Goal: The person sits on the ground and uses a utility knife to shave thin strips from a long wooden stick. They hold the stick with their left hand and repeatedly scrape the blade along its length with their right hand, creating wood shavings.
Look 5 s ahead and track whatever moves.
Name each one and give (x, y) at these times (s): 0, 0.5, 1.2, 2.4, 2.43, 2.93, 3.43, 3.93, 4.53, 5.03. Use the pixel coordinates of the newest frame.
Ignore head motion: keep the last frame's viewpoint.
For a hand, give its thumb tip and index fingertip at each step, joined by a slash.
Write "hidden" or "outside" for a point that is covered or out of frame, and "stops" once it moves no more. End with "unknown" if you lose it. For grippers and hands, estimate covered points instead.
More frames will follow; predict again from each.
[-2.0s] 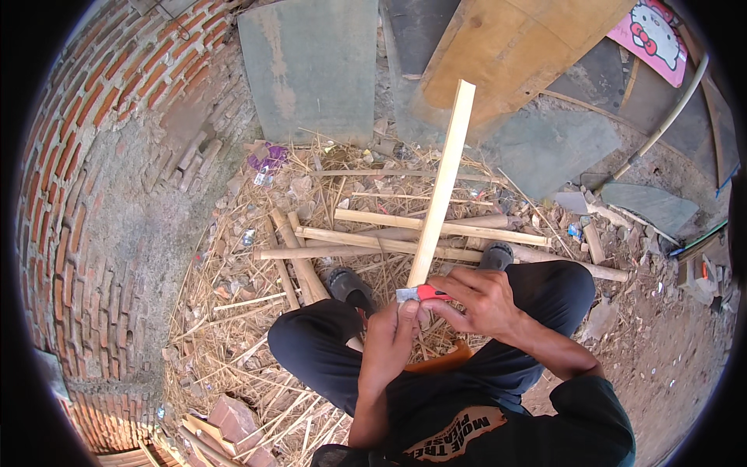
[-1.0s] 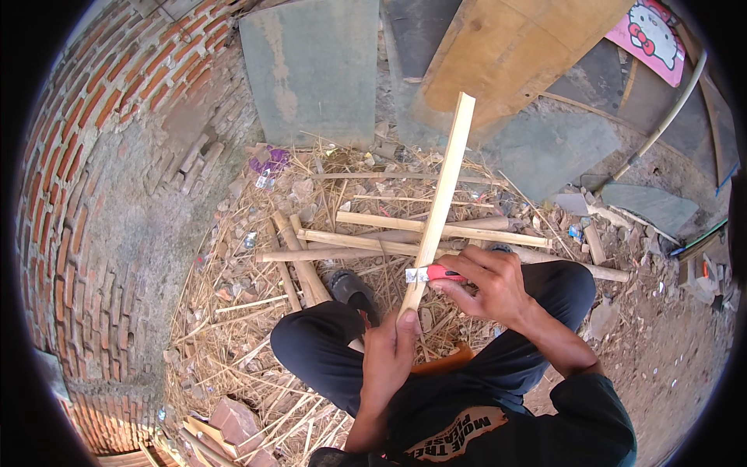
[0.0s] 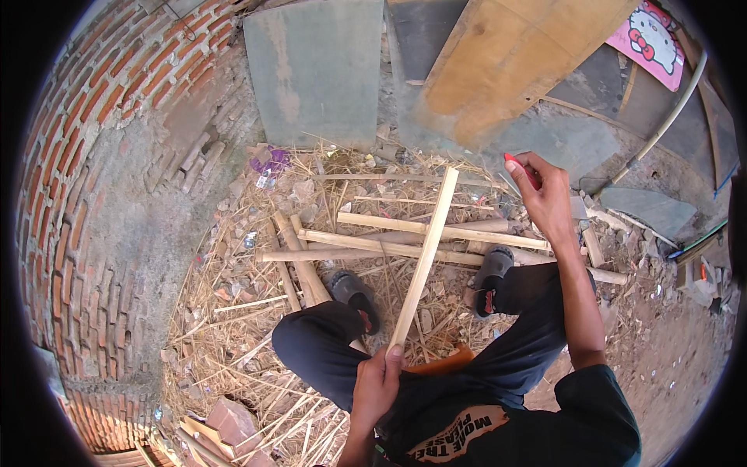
long pale bamboo strip: (423, 269) (440, 223) (440, 222) (425, 253) (426, 251) (449, 254) (472, 253) (451, 219) (459, 211) (454, 210)
red utility knife: (521, 172) (434, 293) (432, 294) (499, 202) (498, 202) (494, 210) (536, 199) (472, 278) (442, 300) (440, 294)
left hand: (398, 347)/(400, 361) (414, 318)/(411, 320) (414, 312)/(413, 318) (390, 326)/(406, 352) (391, 323)/(408, 351) (409, 316)/(426, 336) (404, 356)/(423, 356) (401, 331)/(412, 356) (414, 328)/(417, 348) (411, 326)/(411, 353)
right hand: (507, 169)/(512, 166) (431, 306)/(435, 283) (431, 306)/(435, 283) (486, 204)/(480, 201) (483, 205)/(477, 201) (470, 208)/(457, 211) (503, 191)/(496, 199) (460, 286)/(466, 266) (437, 315)/(443, 290) (437, 308)/(441, 285)

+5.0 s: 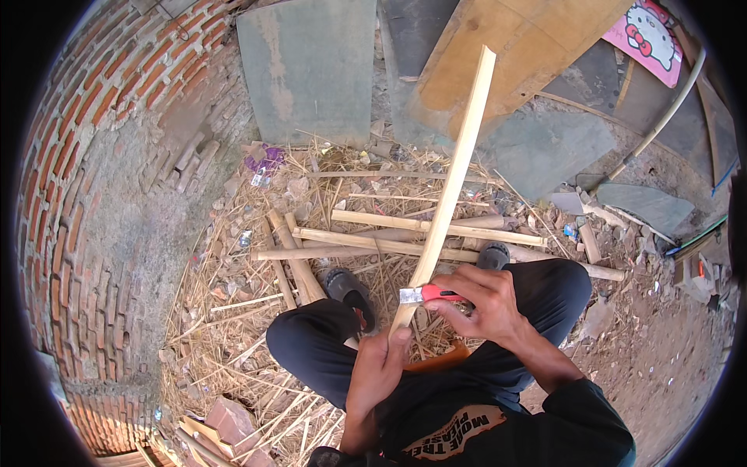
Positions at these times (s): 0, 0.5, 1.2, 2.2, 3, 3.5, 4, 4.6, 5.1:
long pale bamboo strip: (446, 208) (447, 211) (444, 215) (457, 244) (449, 217) (445, 215) (448, 236) (461, 238) (462, 252)
red utility knife: (432, 293) (436, 289) (438, 285) (503, 216) (434, 295) (434, 289) (472, 236) (519, 192) (514, 190)
left hand: (403, 325)/(404, 352) (403, 328)/(402, 356) (402, 333)/(402, 359) (395, 343)/(398, 371) (405, 328)/(405, 331) (406, 328)/(402, 327) (406, 341)/(400, 342) (403, 347)/(405, 365) (401, 348)/(409, 368)
right hand: (429, 307)/(432, 283) (431, 302)/(435, 279) (432, 297)/(438, 275) (478, 221)/(474, 223) (428, 310)/(434, 284) (430, 304)/(436, 279) (463, 245)/(471, 225) (505, 186)/(493, 176) (496, 188)/(487, 177)

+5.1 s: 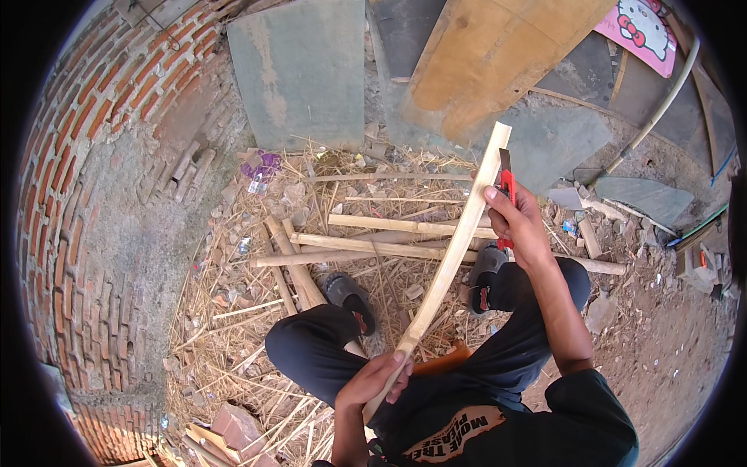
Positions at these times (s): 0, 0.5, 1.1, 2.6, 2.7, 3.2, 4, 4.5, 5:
long pale bamboo strip: (455, 255) (454, 253) (436, 240) (414, 185) (414, 185) (412, 188) (415, 230) (418, 263) (388, 252)
red utility knife: (507, 190) (504, 191) (486, 177) (416, 292) (416, 289) (415, 282) (448, 215) (478, 165) (457, 198)
left hand: (399, 352)/(407, 371) (395, 349)/(404, 369) (411, 317)/(423, 318) (399, 303)/(403, 300) (400, 302)/(404, 299) (401, 294)/(405, 299) (396, 328)/(399, 330) (394, 355)/(395, 365) (375, 336)/(376, 339)
right hand: (488, 189)/(478, 178) (485, 187)/(472, 184) (453, 188)/(452, 192) (417, 305)/(417, 281) (417, 304)/(417, 280) (418, 296)/(419, 274) (445, 227)/(450, 209) (474, 161)/(480, 154) (451, 213)/(457, 203)

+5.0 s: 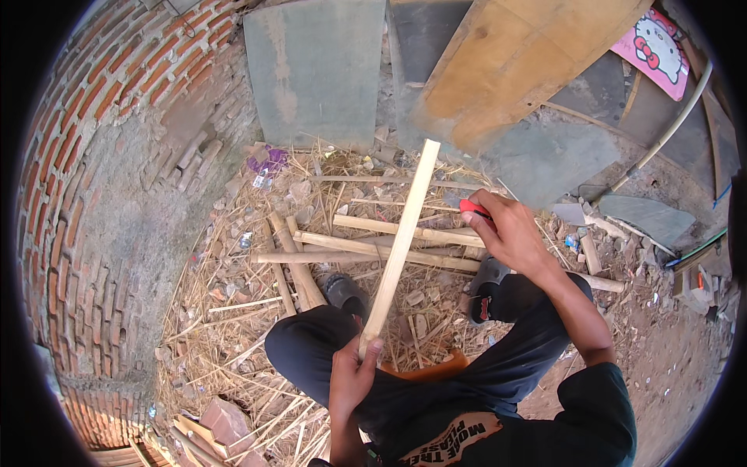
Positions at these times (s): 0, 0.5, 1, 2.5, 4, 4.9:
long pale bamboo strip: (397, 257) (430, 219) (431, 224) (429, 282) (437, 219) (439, 216)
red utility knife: (472, 208) (418, 318) (424, 310) (492, 192) (428, 317) (428, 316)
left hand: (379, 340)/(378, 343) (405, 324)/(405, 323) (405, 326)/(408, 334) (398, 373)/(397, 384) (415, 324)/(411, 318) (415, 321)/(409, 317)
right hand: (464, 222)/(470, 213) (413, 329)/(416, 310) (420, 325)/(425, 305) (485, 196)/(490, 188) (426, 327)/(429, 308) (430, 326)/(433, 306)

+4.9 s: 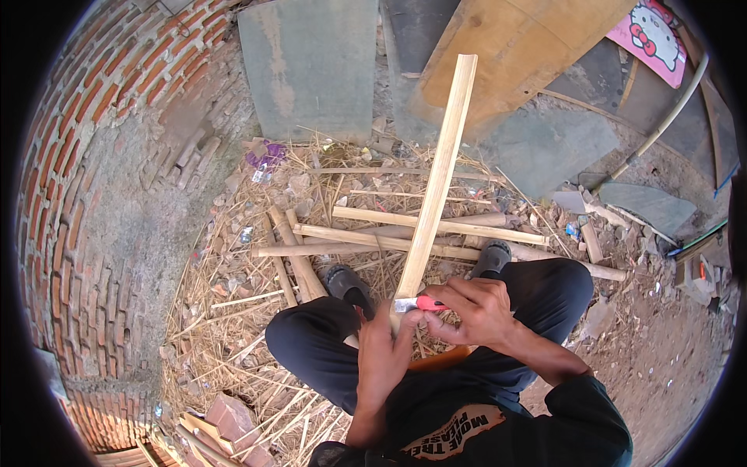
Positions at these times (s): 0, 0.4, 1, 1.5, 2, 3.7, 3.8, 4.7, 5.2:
long pale bamboo strip: (434, 203) (442, 233) (439, 211) (440, 210) (443, 235) (440, 254) (438, 259) (412, 277) (428, 223)
red utility knife: (426, 304) (477, 244) (430, 306) (431, 300) (453, 274) (476, 237) (477, 231) (510, 170) (433, 285)
left hand: (413, 308)/(407, 305) (419, 326)/(408, 326) (419, 309)/(405, 314) (417, 309)/(404, 315) (417, 324)/(402, 327) (414, 338)/(407, 340) (413, 342)/(405, 345) (388, 362)/(386, 363) (410, 314)/(402, 313)
right hand: (428, 313)/(430, 293) (466, 258)/(472, 239) (432, 317)/(432, 297) (433, 306)/(437, 287) (450, 283)/(453, 265) (469, 245)/(473, 228) (474, 237)/(477, 221) (509, 167)/(512, 164) (432, 296)/(435, 279)

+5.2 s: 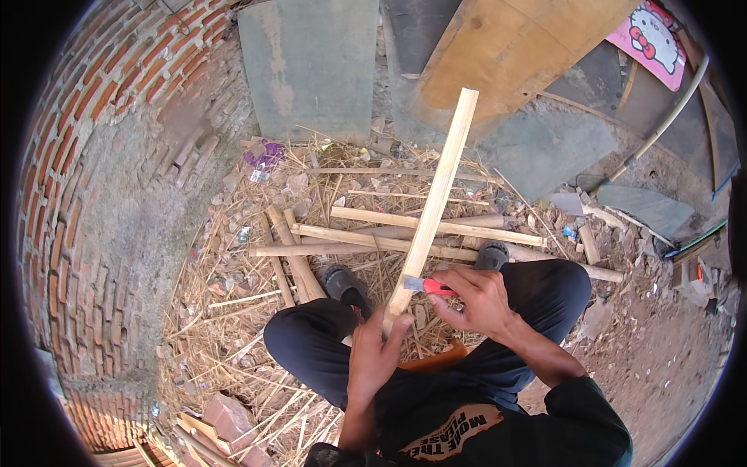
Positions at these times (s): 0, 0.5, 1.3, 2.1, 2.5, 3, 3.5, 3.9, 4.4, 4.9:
long pale bamboo strip: (428, 224) (429, 217) (431, 229) (424, 277) (425, 237) (438, 217) (434, 232) (441, 256) (431, 215) (429, 217)
red utility knife: (433, 286) (424, 295) (443, 269) (528, 163) (483, 233) (426, 309) (445, 275) (488, 225) (425, 308) (424, 309)
left hand: (410, 315)/(401, 314) (411, 305)/(404, 314) (407, 322)/(400, 324) (394, 361)/(389, 363) (397, 327)/(398, 338) (411, 317)/(406, 320) (409, 324)/(407, 332) (410, 344)/(407, 348) (407, 319)/(408, 318) (406, 321)/(408, 327)
right hand: (432, 297)/(435, 280) (424, 306)/(428, 287) (443, 279)/(445, 261) (521, 165)/(522, 164) (474, 241)/(476, 230) (426, 317)/(429, 299) (440, 289)/(443, 270) (478, 235)/(482, 218) (423, 319)/(426, 301) (426, 318)/(426, 299)

